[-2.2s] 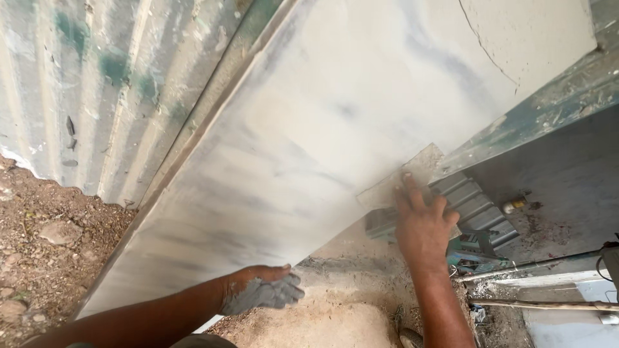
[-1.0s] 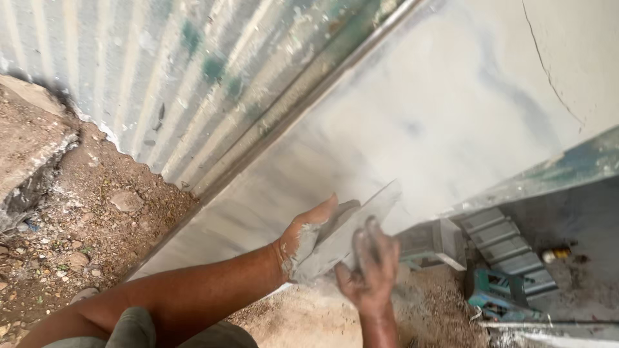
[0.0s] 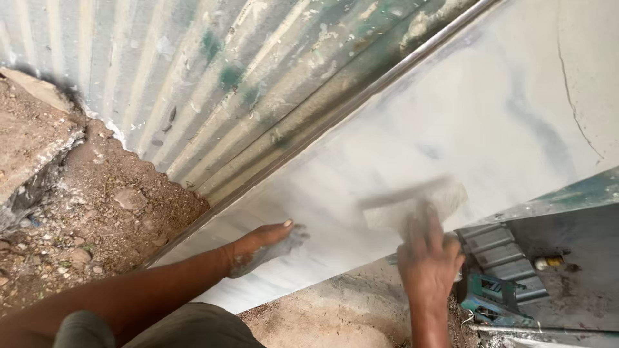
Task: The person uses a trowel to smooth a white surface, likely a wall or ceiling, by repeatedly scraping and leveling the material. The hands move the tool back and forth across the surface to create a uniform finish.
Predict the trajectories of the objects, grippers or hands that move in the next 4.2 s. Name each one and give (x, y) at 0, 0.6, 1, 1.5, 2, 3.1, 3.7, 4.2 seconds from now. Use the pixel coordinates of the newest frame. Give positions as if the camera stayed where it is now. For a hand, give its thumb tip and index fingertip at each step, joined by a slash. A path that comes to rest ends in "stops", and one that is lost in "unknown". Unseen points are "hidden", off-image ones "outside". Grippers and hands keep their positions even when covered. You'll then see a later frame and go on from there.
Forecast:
wide putty trowel: (416, 208) (346, 326) (354, 264) (586, 35) (574, 56) outside outside outside
left hand: (289, 222)/(302, 228) (361, 206)/(366, 222) (354, 168)/(415, 189) (301, 178)/(331, 199) (347, 255)/(354, 279) (330, 263)/(332, 285) (292, 234)/(299, 252) (259, 222)/(268, 240)
right hand: (413, 237)/(416, 213) (366, 342)/(366, 287) (348, 287)/(366, 260) (605, 73)/(606, 29) outside outside outside outside

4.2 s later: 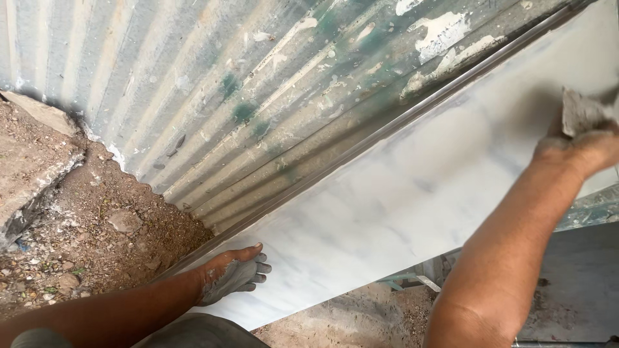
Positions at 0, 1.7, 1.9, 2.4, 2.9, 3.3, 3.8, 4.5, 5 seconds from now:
wide putty trowel: (595, 114) (249, 246) (212, 263) (296, 344) outside (359, 332) (335, 346) (363, 163) (442, 253)
left hand: (260, 242)/(266, 259) (177, 202)/(172, 210) (164, 207)/(152, 212) (268, 258)/(280, 259) (318, 266)/(319, 267) (349, 270)/(394, 304) (360, 284)/(354, 271) (274, 272)/(281, 303) (258, 276)/(265, 306)
right hand: (618, 124)/(600, 100) (244, 261)/(248, 250) (203, 280)/(204, 282) outside/(284, 337) outside outside/(366, 337) outside/(318, 335) (368, 200)/(361, 174) (434, 261)/(432, 252)

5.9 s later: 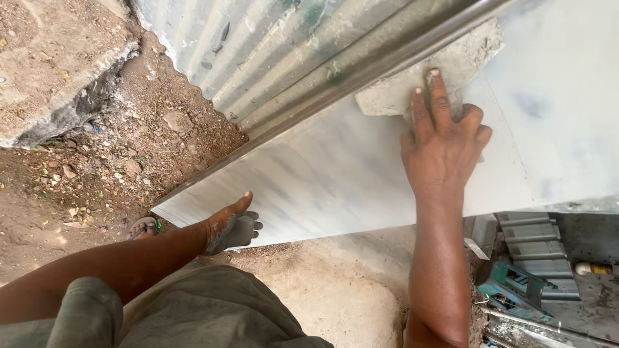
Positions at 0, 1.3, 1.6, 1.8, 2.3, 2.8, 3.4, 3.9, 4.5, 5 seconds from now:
wide putty trowel: (430, 75) (439, 242) (345, 270) (347, 283) (344, 197) (379, 88) (424, 163) (341, 267) (429, 58) (494, 181)
left hand: (249, 192)/(258, 218) (344, 192)/(352, 198) (371, 224)/(364, 230) (356, 161)/(360, 172) (332, 135)/(373, 157) (196, 43)/(275, 63) (284, 127)/(312, 144) (348, 178)/(344, 184) (306, 199)/(310, 234) (287, 194)/(295, 224)
right hand: (410, 128)/(417, 94) (450, 254)/(447, 235) (356, 281)/(337, 260) (369, 292)/(366, 256) (334, 226)/(354, 198) (373, 127)/(371, 99) (407, 196)/(411, 171) (353, 279)/(353, 249) (426, 112)/(422, 75) (478, 199)/(482, 183)

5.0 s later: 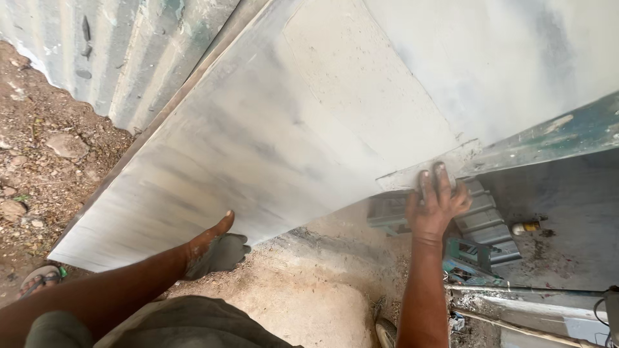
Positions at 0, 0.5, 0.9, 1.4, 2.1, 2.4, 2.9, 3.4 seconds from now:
wide putty trowel: (430, 169) (387, 151) (346, 18) (427, 125) (453, 161) (444, 211) (276, 313) (411, 321)
left hand: (229, 211)/(246, 242) (221, 211)/(243, 246) (185, 201)/(217, 233) (234, 204)/(252, 239) (232, 194)/(258, 219) (251, 186)/(279, 200) (316, 250)/(316, 262) (387, 282)/(405, 299)
right hand: (420, 188)/(420, 173) (376, 174)/(385, 153) (344, 77)/(332, 41) (418, 172)/(413, 137) (442, 194)/(444, 171) (423, 222)/(442, 204) (300, 328)/(271, 303) (382, 331)/(416, 316)

